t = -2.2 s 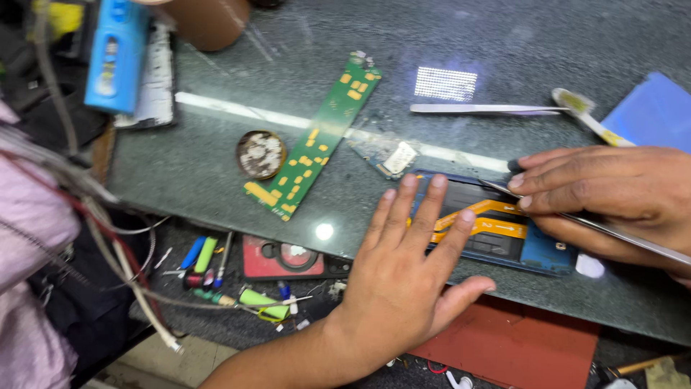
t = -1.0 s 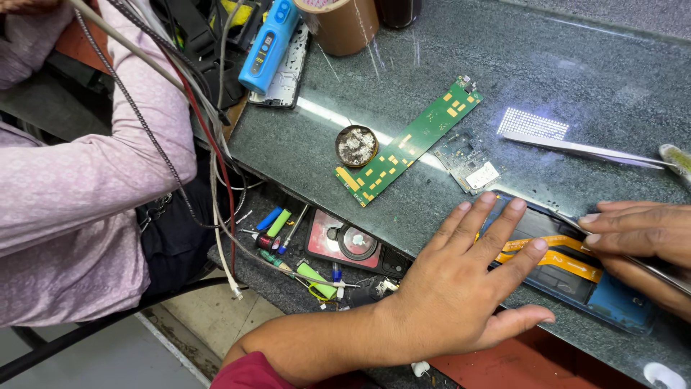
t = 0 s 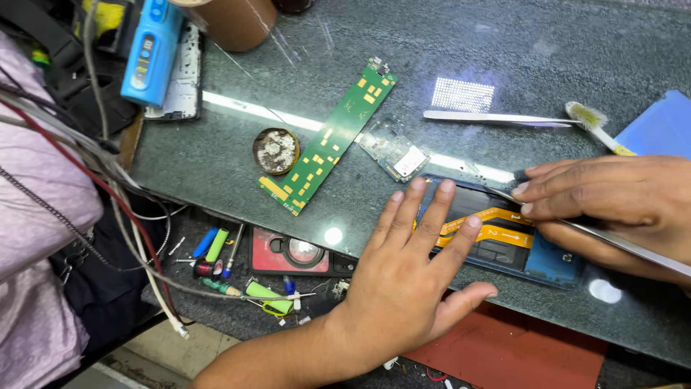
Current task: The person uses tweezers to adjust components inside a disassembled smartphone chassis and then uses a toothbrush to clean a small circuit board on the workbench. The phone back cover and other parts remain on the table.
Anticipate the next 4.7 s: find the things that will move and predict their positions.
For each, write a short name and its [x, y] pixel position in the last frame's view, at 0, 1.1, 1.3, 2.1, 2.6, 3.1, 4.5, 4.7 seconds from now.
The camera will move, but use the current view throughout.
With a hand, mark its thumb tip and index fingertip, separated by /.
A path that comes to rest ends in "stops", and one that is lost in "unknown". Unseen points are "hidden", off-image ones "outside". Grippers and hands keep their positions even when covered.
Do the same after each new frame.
steel tweezers: [599, 234] [557, 225] [554, 225] [525, 222] [538, 222] [532, 217] [506, 239] [509, 235]
right hand: [525, 223]/[517, 206] [514, 220]/[503, 199] [507, 219]/[499, 198] [483, 220]/[478, 195] [492, 218]/[485, 197] [490, 218]/[483, 195] [482, 233]/[468, 205] [477, 229]/[472, 203]

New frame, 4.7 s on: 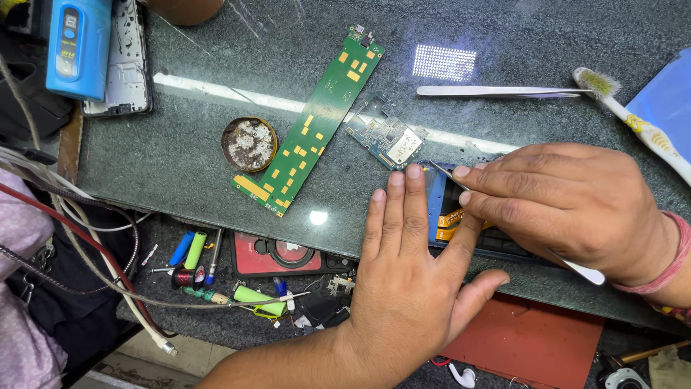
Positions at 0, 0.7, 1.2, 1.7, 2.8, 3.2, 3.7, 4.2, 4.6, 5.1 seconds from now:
steel tweezers: [518, 227] [525, 220] [605, 185] [611, 191] [567, 223] [587, 220] [638, 218] [648, 215] [660, 214] [649, 210]
right hand: [481, 222]/[476, 195] [485, 219]/[476, 196] [524, 184]/[534, 169] [526, 185]/[541, 179] [512, 215]/[504, 191] [520, 212]/[520, 193] [567, 215]/[561, 194] [575, 215]/[563, 194] [583, 211]/[567, 192] [575, 205]/[564, 190]

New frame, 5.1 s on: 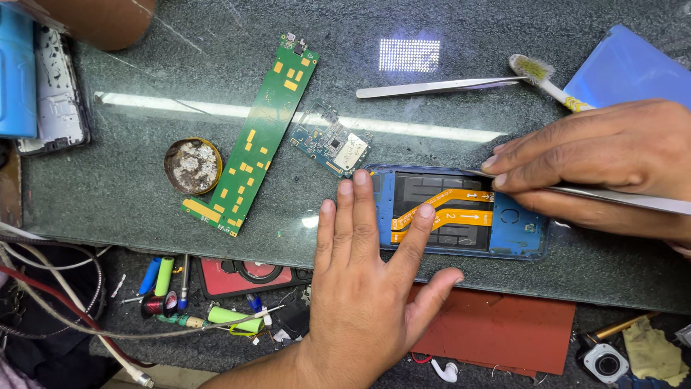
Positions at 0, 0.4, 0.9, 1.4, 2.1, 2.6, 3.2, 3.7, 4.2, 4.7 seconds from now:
steel tweezers: [588, 192] [594, 194] [588, 199] [568, 191] [516, 186] [524, 188] [533, 183] [548, 175] [646, 157] [671, 141]
steel tweezers: [441, 88] [441, 88] [441, 88] [441, 88] [441, 88] [430, 97] [432, 104] stops
left hand: [457, 280]/[428, 201] [457, 280]/[428, 203] [455, 280]/[427, 204] [455, 278]/[422, 200] [454, 277]/[424, 200] [453, 277]/[422, 200] [451, 278]/[420, 201] [452, 277]/[423, 202] [456, 289]/[444, 229] [468, 302]/[473, 254]
right hand: [522, 194]/[509, 181] [523, 200]/[508, 184] [515, 200]/[506, 185] [503, 192]/[488, 176] [461, 186]/[459, 158] [469, 179]/[461, 157] [478, 172]/[472, 152] [501, 156]/[513, 143] [567, 162]/[601, 173] [574, 147]/[605, 141]

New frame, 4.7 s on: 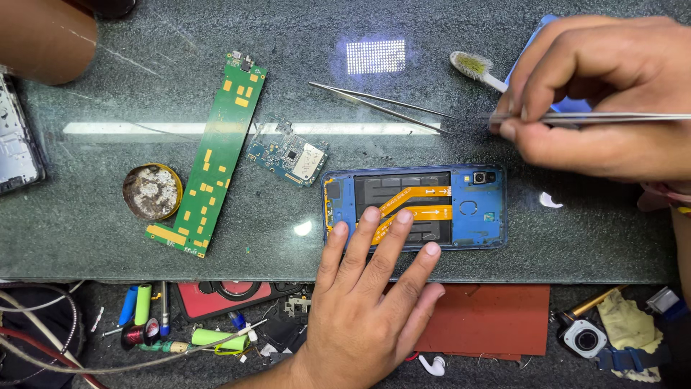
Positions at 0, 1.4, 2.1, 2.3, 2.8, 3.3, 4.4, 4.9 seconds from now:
blue phone chassis with orange flex cables: [415, 207] [369, 201] [360, 237] stops
steel tweezers: [594, 118] [551, 130] [536, 102] [513, 95] [503, 98] [493, 116] [491, 124] [488, 125]
left hand: [436, 294]/[434, 247] [423, 295]/[401, 255] [423, 286]/[418, 242] stops
right hand: [511, 133]/[536, 125] [488, 142]/[504, 140] [491, 158]/[500, 133] [483, 150]/[480, 138] [471, 161]/[474, 144] [461, 181]/[462, 173] [468, 191]/[471, 176] [465, 197]/[465, 183]

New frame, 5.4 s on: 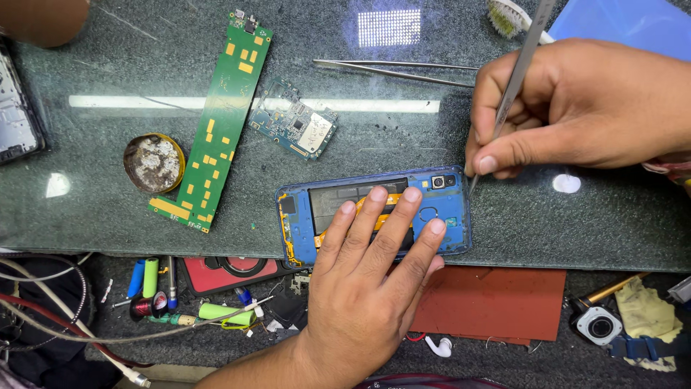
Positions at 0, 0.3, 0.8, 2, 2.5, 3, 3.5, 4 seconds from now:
steel tweezers: [513, 92] [510, 95] [501, 103] [507, 135] [517, 155] stops
left hand: [438, 266]/[438, 225] [437, 264]/[438, 224] [439, 265]/[440, 225] [433, 271]/[433, 231] [360, 268]/[345, 229] stops
right hand: [485, 166]/[482, 151] [486, 175]/[483, 159] [479, 174]/[482, 161] [503, 177]/[510, 142] [473, 222]/[480, 208] [470, 202]/[482, 207] [467, 202]/[490, 206] [566, 213]/[565, 218]

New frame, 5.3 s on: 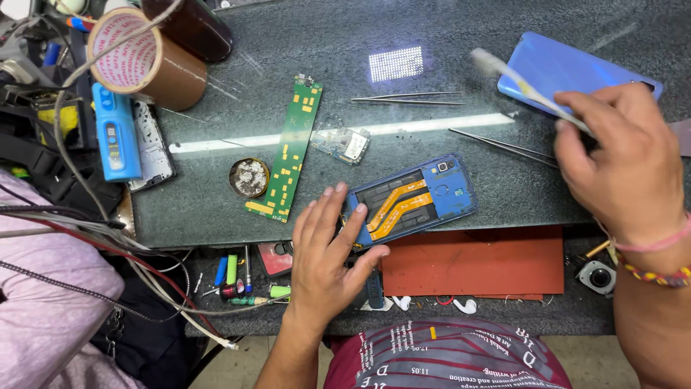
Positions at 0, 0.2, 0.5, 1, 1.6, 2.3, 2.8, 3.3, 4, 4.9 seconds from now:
blue phone chassis with orange flex cables: [408, 201] [408, 201] [406, 209] [440, 204] [528, 109] [535, 110] stops
white and yellow toothbrush: [545, 103] [510, 171] [436, 245] [474, 226] [553, 139] [479, 215] [473, 222] [484, 202] [476, 207] [470, 217]
small circuit board with silver shield: [341, 143] [341, 143] [341, 143] [355, 152] [416, 208] [421, 201] [417, 197] [407, 202] [408, 196] [412, 198]
left hand: [386, 250]/[362, 204] [371, 228]/[352, 189] [352, 179]/[346, 144] [364, 179]/[353, 135] [420, 237]/[412, 198] [429, 228]/[386, 172] [426, 229]/[385, 171] [405, 228]/[401, 188] [401, 230]/[412, 217] [397, 232]/[412, 219]
right hand: [563, 123]/[565, 106] [510, 187]/[518, 163] [438, 254]/[424, 209] [476, 242]/[475, 174] [545, 160]/[573, 127] [502, 235]/[472, 211] [496, 232]/[469, 212] [502, 219]/[482, 193] [504, 225]/[469, 204] [501, 227]/[462, 206]

